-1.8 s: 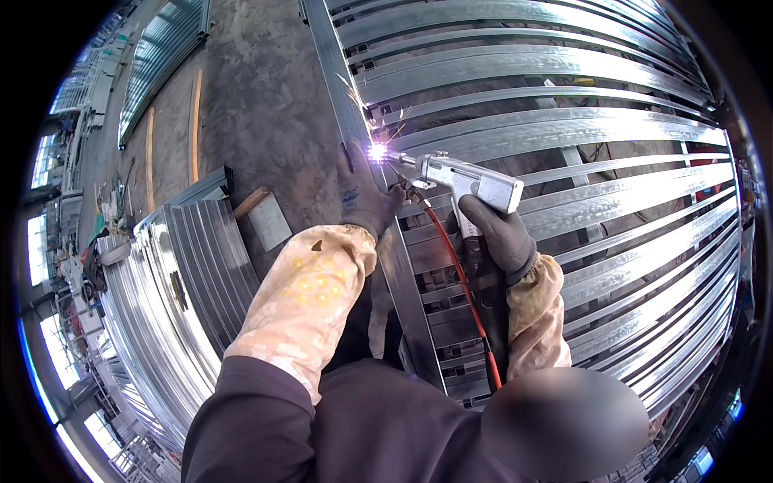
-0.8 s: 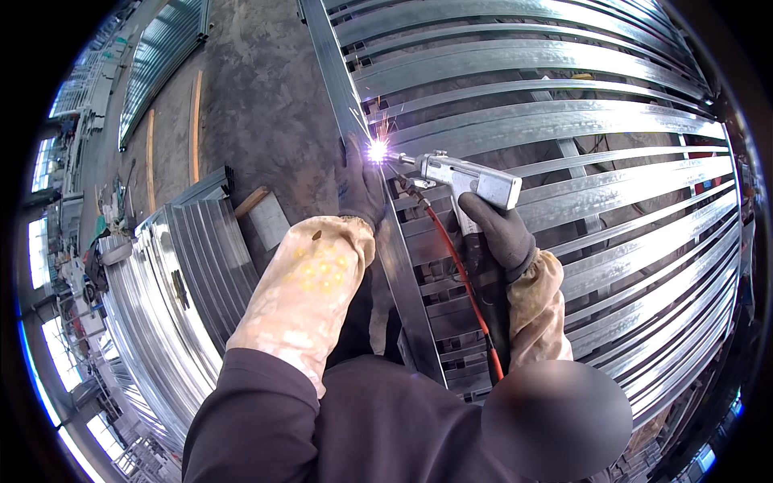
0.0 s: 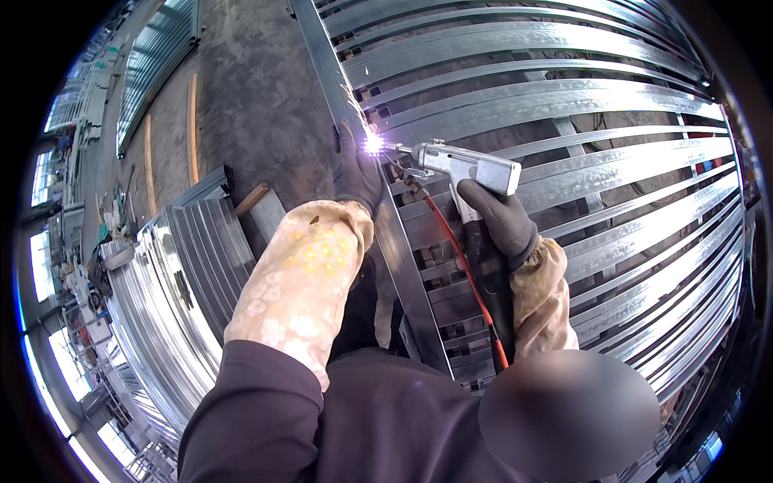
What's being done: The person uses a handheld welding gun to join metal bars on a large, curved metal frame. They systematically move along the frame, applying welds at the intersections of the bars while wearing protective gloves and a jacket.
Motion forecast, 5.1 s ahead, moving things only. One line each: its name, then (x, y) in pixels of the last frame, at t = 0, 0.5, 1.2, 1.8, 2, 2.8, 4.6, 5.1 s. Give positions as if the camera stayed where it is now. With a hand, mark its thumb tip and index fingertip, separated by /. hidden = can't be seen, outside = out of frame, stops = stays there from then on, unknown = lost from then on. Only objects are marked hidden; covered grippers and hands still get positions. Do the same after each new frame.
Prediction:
silver handheld welding gun: (463, 168) (466, 174) (467, 181) (469, 189) (471, 191) (522, 221) (624, 244) (637, 255)
left hand: (362, 143)/(345, 119) (363, 145)/(344, 118) (362, 142)/(343, 118) (358, 147)/(339, 119) (359, 145)/(339, 117) (384, 153)/(347, 129) (495, 157)/(492, 112) (507, 155)/(498, 107)
right hand: (463, 184)/(452, 196) (466, 190)/(455, 199) (468, 200)/(456, 205) (469, 209)/(459, 214) (471, 212)/(460, 215) (519, 246)/(508, 238) (612, 261)/(606, 239) (631, 270)/(624, 248)

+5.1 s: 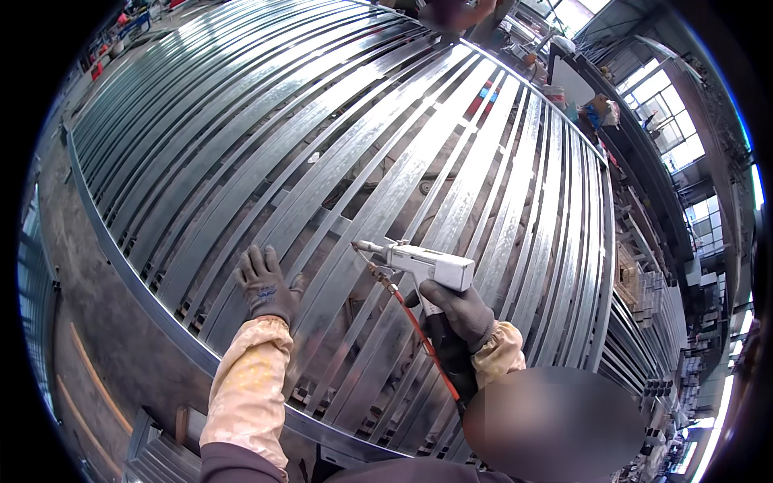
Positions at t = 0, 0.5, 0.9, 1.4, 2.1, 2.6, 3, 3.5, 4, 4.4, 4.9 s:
silver handheld welding gun: (425, 266) (390, 282) (302, 334) (294, 339) (288, 345) (289, 345) (293, 345) (295, 347) (329, 323) (398, 324) (443, 310)
left hand: (297, 276)/(266, 247) (322, 294)/(298, 267) (326, 306)/(309, 281) (327, 304)/(304, 284) (336, 302)/(306, 283) (329, 300)/(306, 282) (322, 300)/(307, 283) (323, 300)/(309, 284) (334, 300)/(312, 278) (340, 308)/(309, 280) (332, 317)/(314, 285)
right hand: (424, 284)/(414, 269) (397, 306)/(388, 317) (313, 354)/(307, 350) (303, 351)/(301, 350) (296, 360)/(299, 366) (298, 360)/(300, 367) (303, 360)/(302, 362) (306, 366)/(302, 363) (343, 341)/(339, 346) (406, 341)/(398, 345) (447, 334)/(433, 326)

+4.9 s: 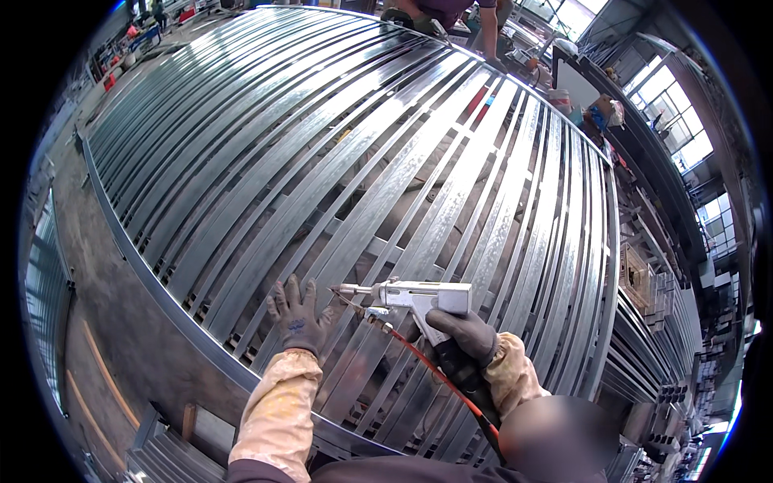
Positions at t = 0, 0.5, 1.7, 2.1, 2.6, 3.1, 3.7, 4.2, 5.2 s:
silver handheld welding gun: (423, 298) (345, 352) (305, 348) (305, 349) (310, 350) (314, 352) (319, 355) (324, 358) (333, 364)
left hand: (326, 311)/(309, 281) (307, 305)/(312, 272) stops
right hand: (425, 321)/(415, 315) (352, 369)/(338, 360) (309, 362)/(304, 357) (310, 364)/(305, 358) (316, 366)/(310, 359) (319, 368)/(312, 361) (325, 372)/(319, 365) (330, 375)/(325, 371) (341, 379)/(334, 372)

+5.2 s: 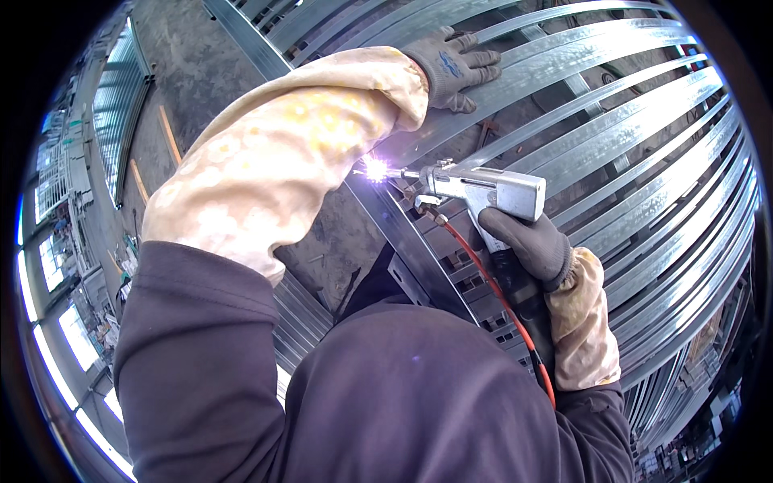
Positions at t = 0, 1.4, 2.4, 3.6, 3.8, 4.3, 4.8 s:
silver handheld welding gun: (479, 191) (488, 205) (512, 242) (501, 230) (498, 229) (497, 228) (498, 236)
right hand: (483, 217)/(472, 201) (500, 230)/(494, 212) (510, 275)/(496, 246) (499, 258)/(485, 221) (496, 256)/(484, 221) (496, 258)/(483, 224) (499, 264)/(487, 232)

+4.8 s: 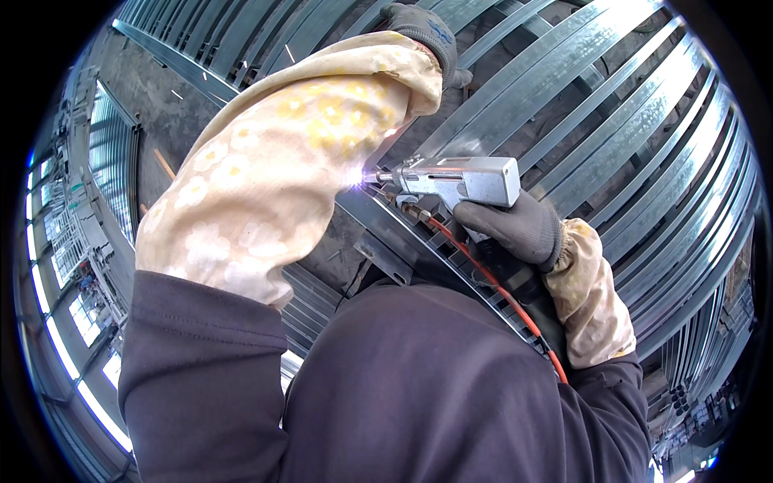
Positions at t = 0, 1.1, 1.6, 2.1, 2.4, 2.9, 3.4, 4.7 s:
silver handheld welding gun: (455, 182) (504, 206) (492, 209) (482, 206) (480, 206) (482, 208) (486, 214) (499, 227)
right hand: (460, 211)/(446, 181) (506, 240)/(486, 200) (496, 243)/(477, 208) (485, 236)/(472, 212) (483, 239)/(472, 214) (485, 241)/(472, 212) (489, 245)/(476, 216) (502, 256)/(490, 226)

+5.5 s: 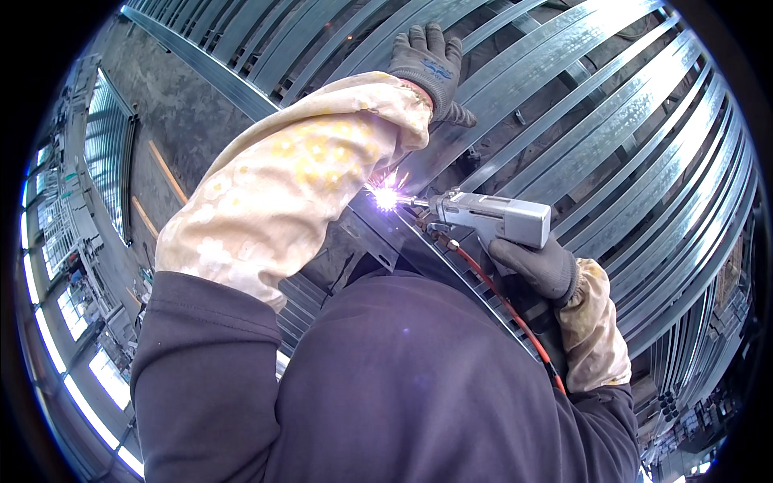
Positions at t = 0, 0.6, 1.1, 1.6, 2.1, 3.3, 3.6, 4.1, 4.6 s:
silver handheld welding gun: (489, 217) (493, 223) (497, 229) (500, 233) (503, 239) (512, 243) (659, 285) outside outside
right hand: (493, 246)/(480, 222) (498, 252)/(486, 234) (501, 256)/(488, 249) (504, 260)/(491, 251) (506, 267)/(489, 244) (512, 278)/(500, 245) (647, 318)/(623, 299) outside outside

